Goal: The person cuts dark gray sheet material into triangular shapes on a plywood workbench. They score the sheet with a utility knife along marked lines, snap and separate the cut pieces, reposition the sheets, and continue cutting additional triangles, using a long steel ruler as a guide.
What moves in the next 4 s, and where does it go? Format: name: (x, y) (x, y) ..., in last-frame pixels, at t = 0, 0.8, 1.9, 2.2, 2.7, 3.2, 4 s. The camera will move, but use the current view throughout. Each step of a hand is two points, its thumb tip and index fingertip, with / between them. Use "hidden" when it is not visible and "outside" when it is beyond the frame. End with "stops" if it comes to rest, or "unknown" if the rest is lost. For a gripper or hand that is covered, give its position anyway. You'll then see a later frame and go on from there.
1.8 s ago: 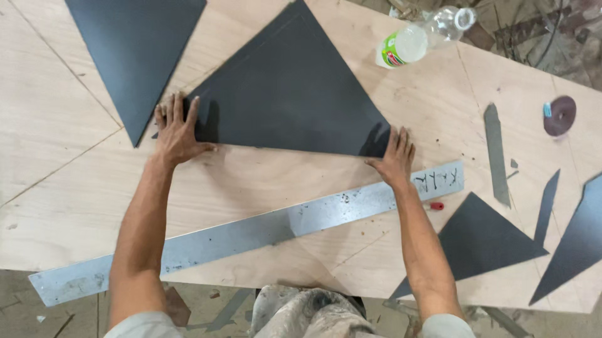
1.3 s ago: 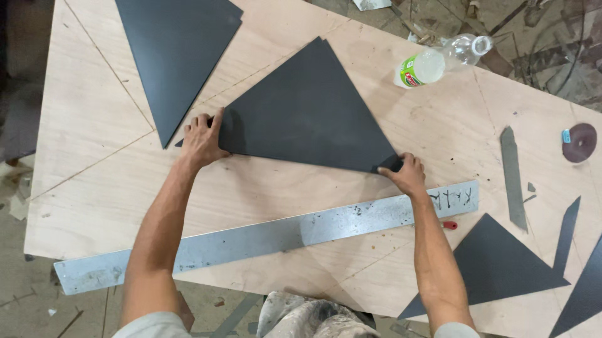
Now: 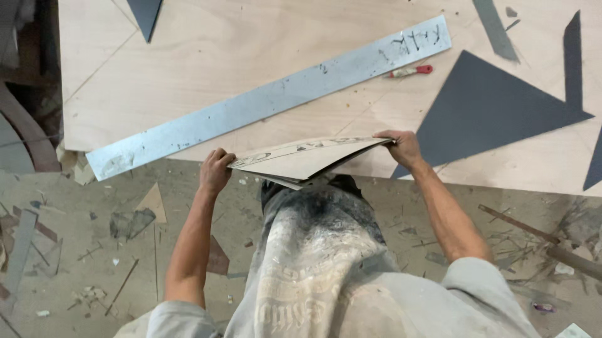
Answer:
stack of dark gray triangles: (309, 158) (305, 134) (307, 137) (305, 132) (310, 133) (309, 132) (312, 128)
left hand: (235, 163)/(232, 150) (246, 155)/(245, 146) (278, 143)/(286, 130) (283, 142)/(282, 124) (305, 146)/(298, 124) (302, 148)/(296, 122) (304, 151)/(302, 121)
right hand: (377, 140)/(373, 134) (361, 130)/(365, 113) (332, 131)/(336, 121) (328, 133)/(338, 117) (319, 147)/(326, 133) (317, 150)/(317, 135) (319, 150)/(318, 134)

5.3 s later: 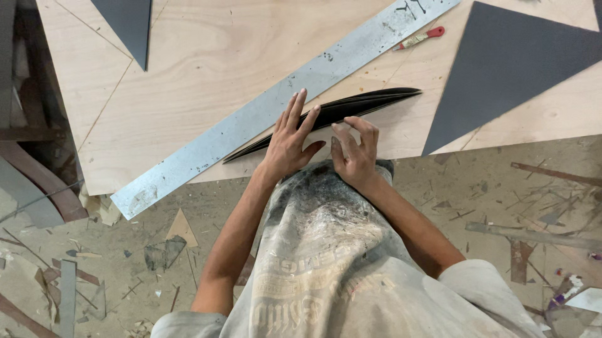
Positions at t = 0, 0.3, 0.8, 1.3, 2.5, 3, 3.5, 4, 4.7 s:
stack of dark gray triangles: (329, 113) (329, 111) (328, 116) (328, 115) (324, 120) (325, 118) (324, 118) (328, 118) (357, 124)
left hand: (323, 145)/(319, 106) (323, 141)/(317, 104) (324, 139)/(318, 103) (323, 144)/(320, 109) (322, 149)/(316, 110) (322, 149)/(315, 109) (322, 150)/(314, 109) (321, 147)/(312, 109) (310, 144)/(312, 129)
right hand: (335, 137)/(334, 124) (337, 138)/(332, 122) (332, 135)/(341, 119) (331, 134)/(336, 126) (327, 133)/(334, 113) (327, 131)/(335, 117) (328, 130)/(336, 112) (326, 130)/(337, 109) (418, 115)/(433, 109)

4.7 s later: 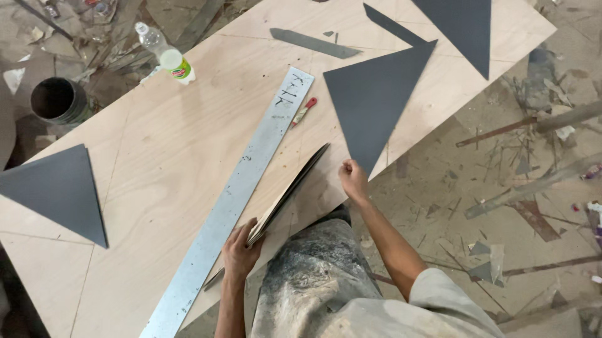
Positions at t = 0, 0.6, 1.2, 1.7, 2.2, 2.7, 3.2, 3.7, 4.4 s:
stack of dark gray triangles: (285, 199) (247, 255) (268, 207) (193, 153) (199, 159) (189, 157) stops
irregular dark gray sheet: (461, 23) (461, 23) (461, 23) (461, 23) (461, 23) (461, 23) (461, 23) (461, 23) outside
red-handled utility knife: (304, 112) (304, 112) (304, 112) (304, 112) (304, 134) (376, 161) (363, 154) (486, 89) (476, 77)
left hand: (261, 234)/(255, 222) (224, 255)/(217, 243) (253, 293)/(226, 255) (186, 241)/(158, 210) (179, 234)/(150, 200) (268, 232)/(243, 220) (306, 231)/(300, 219) (358, 183)/(326, 173) (364, 163)/(357, 172)
right hand: (333, 164)/(342, 153) (307, 222)/(306, 212) (308, 176)/(312, 176) (218, 128)/(218, 118) (312, 131)/(306, 122) (373, 161)/(380, 158) (357, 148)/(358, 159) (473, 85)/(472, 92) (458, 78)/(466, 81)

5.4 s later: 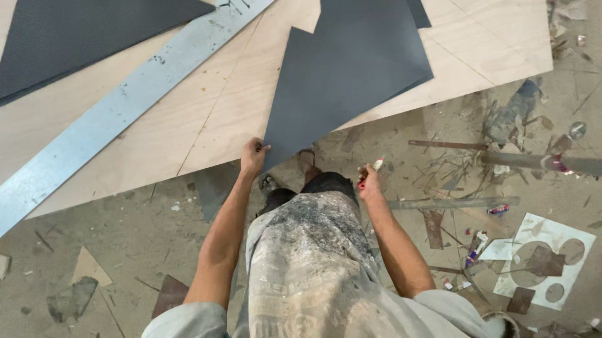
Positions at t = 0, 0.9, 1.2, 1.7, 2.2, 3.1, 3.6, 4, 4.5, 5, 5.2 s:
large dark gray triangle: (414, 86) (342, 86) (346, 78) (343, 73) (360, 67) (222, 33) (90, 5) stops
irregular dark gray sheet: (348, 61) (348, 61) (348, 61) (348, 61) (348, 61) (348, 61) (348, 61) (348, 61) (371, 66) (328, 81) (334, 64)
red-handled utility knife: (371, 174) (393, 99) (408, 93) (401, 92) (401, 94) (256, 65) (204, 92) (214, 108) (225, 127) (235, 144) (253, 158)
left hand: (276, 136)/(267, 136) (275, 159)/(265, 144) (277, 153)/(268, 138) (273, 136)/(261, 123) (300, 135)/(297, 134) (258, 172)/(251, 175) (151, 170)/(145, 169) outside outside outside (2, 89)/(8, 95)
right hand: (366, 150)/(362, 155) (385, 93)/(390, 95) (398, 87)/(398, 92) (394, 79)/(392, 85) (383, 77)/(383, 86) (238, 38)/(240, 46) (200, 82)/(205, 83) (257, 117)/(268, 117) (263, 129)/(266, 139) (235, 131)/(231, 140) (252, 144)/(249, 154)

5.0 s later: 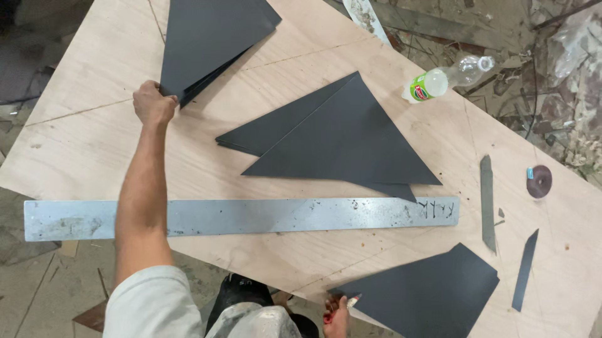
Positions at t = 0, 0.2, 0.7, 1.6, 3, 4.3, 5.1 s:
irregular dark gray sheet: (433, 293) (451, 282) stops
red-handled utility knife: (350, 302) (352, 322) (386, 306) (444, 335) outside outside outside
smaller dark gray triangle: (209, 39) (224, 53) (319, 248) (411, 324) (417, 317) (417, 303) (425, 313)
left hand: (182, 94)/(167, 86) (230, 130)/(225, 132) (364, 301)/(360, 303) (329, 302)/(331, 271) (334, 297)/(334, 275) (336, 282)/(339, 262) (336, 283)/(341, 267)
right hand: (349, 282)/(337, 281) (353, 301)/(341, 302) (386, 290)/(374, 293) (434, 331)/(438, 327) outside (437, 328)/(440, 335) (437, 329)/(438, 335)

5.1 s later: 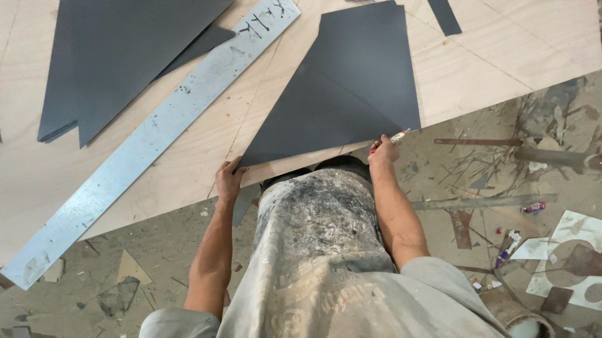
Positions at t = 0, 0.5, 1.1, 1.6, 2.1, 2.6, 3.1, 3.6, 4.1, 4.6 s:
red-handled utility knife: (392, 139) (393, 139) (405, 139) (405, 139) (404, 138) (403, 138) (402, 137) (402, 134) (402, 119) (399, 120)
left hand: (250, 164)/(242, 149) (244, 163)/(240, 150) (242, 165)/(239, 153) (238, 166)/(235, 158) (238, 164)/(236, 154) (238, 165)/(238, 154) (236, 163)/(237, 153) (234, 156)/(233, 143) (235, 152)/(235, 141) (236, 159)/(233, 145)
right hand: (385, 125)/(390, 130) (385, 126)/(390, 129) (397, 129)/(400, 132) (396, 126)/(398, 131) (396, 123)/(397, 131) (396, 124)/(396, 131) (393, 123)/(395, 130) (391, 122)/(392, 129) (390, 117)/(403, 125) (387, 122)/(403, 126)

